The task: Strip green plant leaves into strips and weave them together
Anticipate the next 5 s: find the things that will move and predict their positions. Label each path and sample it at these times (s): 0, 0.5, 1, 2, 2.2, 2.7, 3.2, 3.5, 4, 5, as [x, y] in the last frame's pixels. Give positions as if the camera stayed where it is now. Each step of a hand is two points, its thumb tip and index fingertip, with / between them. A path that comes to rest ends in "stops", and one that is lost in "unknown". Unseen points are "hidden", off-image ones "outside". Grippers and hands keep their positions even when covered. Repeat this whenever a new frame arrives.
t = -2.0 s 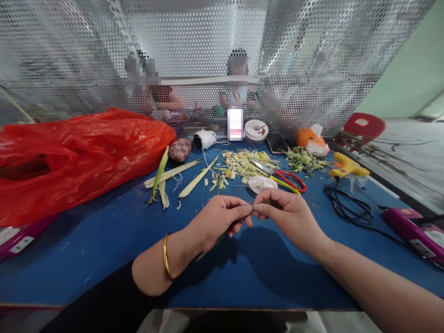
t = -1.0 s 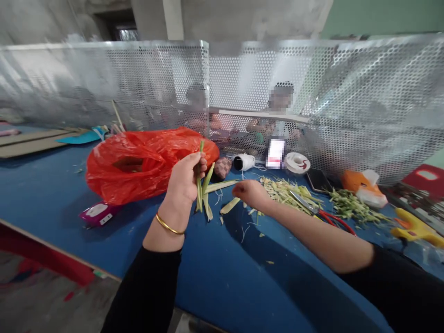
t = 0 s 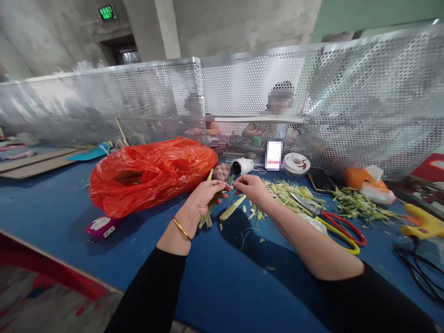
bundle of green leaf strips: [211, 205] [212, 208] [214, 207] [210, 198] [209, 198] [202, 198] [201, 204] [201, 204] [247, 212] [284, 232]
piece of thin white thread: [231, 186] [231, 187] [232, 184] [241, 175] [241, 175] [246, 170] [239, 179] [238, 175] [277, 185] [311, 225]
left hand: [228, 185]/[229, 188] [228, 184]/[230, 187] [227, 184]/[230, 186] [217, 180]/[220, 180] [215, 180]/[218, 179] [211, 178]/[214, 180] [206, 188]/[210, 191] [209, 181]/[213, 183] [267, 188]/[265, 194] [299, 217]/[299, 224]
right hand: [232, 184]/[236, 188] [233, 183]/[237, 187] [234, 183]/[237, 184] [256, 171]/[261, 173] [257, 171]/[262, 173] [280, 159]/[282, 161] [267, 158]/[270, 161] [265, 158]/[269, 161] [286, 173]/[293, 182] [326, 218]/[328, 227]

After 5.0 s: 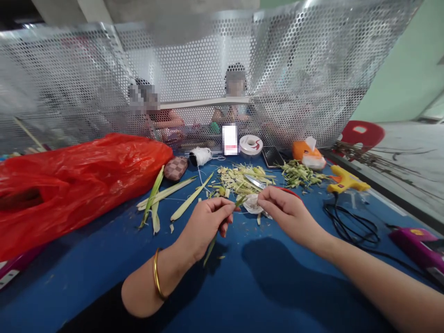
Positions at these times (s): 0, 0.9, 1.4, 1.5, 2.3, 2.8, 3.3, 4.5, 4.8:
piece of thin white thread: [247, 211] [246, 213] [253, 227] [255, 226] [243, 220] [241, 226] [239, 223] hidden hidden
left hand: [237, 205]/[237, 212] [239, 205]/[238, 212] [246, 232]/[250, 236] [249, 234]/[253, 240] [241, 216]/[245, 216] [239, 218]/[243, 221] [240, 217]/[241, 220] [236, 218]/[241, 221] [238, 226]/[240, 233]
right hand: [259, 201]/[262, 209] [255, 212]/[258, 222] [257, 216]/[258, 226] [256, 212]/[260, 221] [252, 227]/[248, 234] [253, 234]/[247, 244] [249, 237]/[242, 243] [251, 229]/[249, 238] [252, 229]/[252, 240]

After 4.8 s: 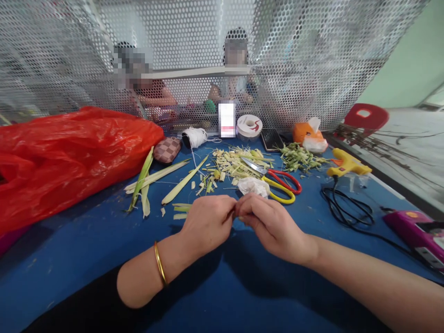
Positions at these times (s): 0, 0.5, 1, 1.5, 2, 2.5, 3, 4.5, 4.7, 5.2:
bundle of green leaf strips: [212, 211] [223, 205] [217, 202] [220, 211] [217, 204] [218, 206] [217, 205] [219, 205] [219, 207] [216, 208]
piece of thin white thread: hidden hidden [235, 204] [247, 208] [237, 203] [237, 203] hidden [235, 206] [235, 207] [239, 197]
left hand: [231, 210]/[233, 217] [239, 203]/[241, 210] [232, 196]/[235, 198] [238, 213]/[243, 217] [233, 198]/[237, 200] [232, 201]/[238, 201] [235, 202]/[239, 201] [234, 202]/[236, 201] [237, 202]/[236, 200] [235, 201]/[232, 201]
right hand: [246, 213]/[246, 225] [244, 196]/[249, 205] [242, 212]/[240, 216] [253, 197]/[252, 207] [236, 207]/[245, 217] [241, 210]/[242, 219] [247, 213]/[239, 222] [235, 214]/[239, 222] [235, 213]/[239, 221] [246, 195]/[244, 199]

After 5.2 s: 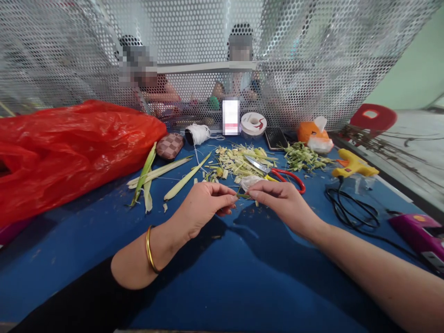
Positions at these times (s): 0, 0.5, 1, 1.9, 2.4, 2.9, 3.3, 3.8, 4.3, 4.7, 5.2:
bundle of green leaf strips: [219, 205] [220, 208] [212, 225] [212, 223] [213, 228] [213, 232] stops
piece of thin white thread: [242, 194] [243, 193] [240, 216] [242, 197] [241, 206] [240, 203] [240, 207] [239, 215] [236, 210] [238, 207] [238, 205]
left hand: [238, 199]/[236, 198] [239, 197]/[235, 196] [244, 209]/[240, 209] [240, 201]/[236, 202] [239, 199]/[237, 203] [239, 200]/[238, 203] [239, 201]/[238, 204] [240, 203]/[239, 205] [241, 201]/[240, 201] [239, 196]/[235, 201] [241, 199]/[237, 204]
right hand: [250, 193]/[247, 197] [256, 186]/[249, 188] [254, 196]/[246, 201] [253, 185]/[250, 188] [240, 206]/[244, 215] [241, 200]/[244, 211] [238, 208]/[244, 217] [246, 205]/[246, 215] [246, 214]/[244, 222] stops

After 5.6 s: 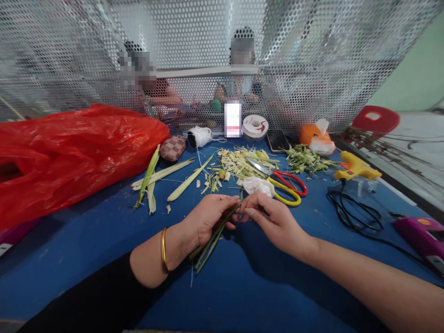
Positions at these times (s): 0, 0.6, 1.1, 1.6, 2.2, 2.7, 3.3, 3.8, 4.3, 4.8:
bundle of green leaf strips: [216, 233] [224, 228] [214, 249] [211, 242] [208, 245] [212, 250] [223, 264] [222, 268] [221, 263] [219, 266]
piece of thin white thread: [239, 215] [241, 209] [237, 213] [235, 217] [233, 219] [236, 222] [236, 219] [237, 227] [236, 213] [235, 212]
left hand: [245, 200]/[243, 210] [241, 235]/[234, 214] [223, 239]/[223, 234] [231, 226]/[226, 226] [233, 222]/[236, 217] [237, 222]/[236, 213] [227, 222]/[235, 222] [234, 223]/[231, 227] [232, 203]/[228, 206] [230, 212]/[230, 211]
right hand: [247, 208]/[247, 217] [249, 207]/[247, 211] [244, 214]/[244, 220] [245, 214]/[243, 219] [240, 221]/[244, 226] [239, 223]/[244, 228] [244, 221]/[243, 225] stops

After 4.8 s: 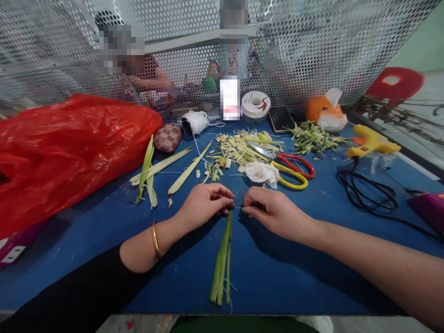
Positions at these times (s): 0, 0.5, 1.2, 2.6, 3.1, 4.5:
left hand: [232, 202]/[233, 200] [234, 203]/[236, 204] [239, 208]/[238, 213] [234, 202]/[235, 201] [234, 204]/[231, 202] [231, 201]/[237, 202]
right hand: [246, 208]/[247, 213] [236, 203]/[241, 210] [240, 189]/[238, 189] [240, 206]/[237, 213] [242, 202]/[239, 201] [244, 198]/[244, 205]

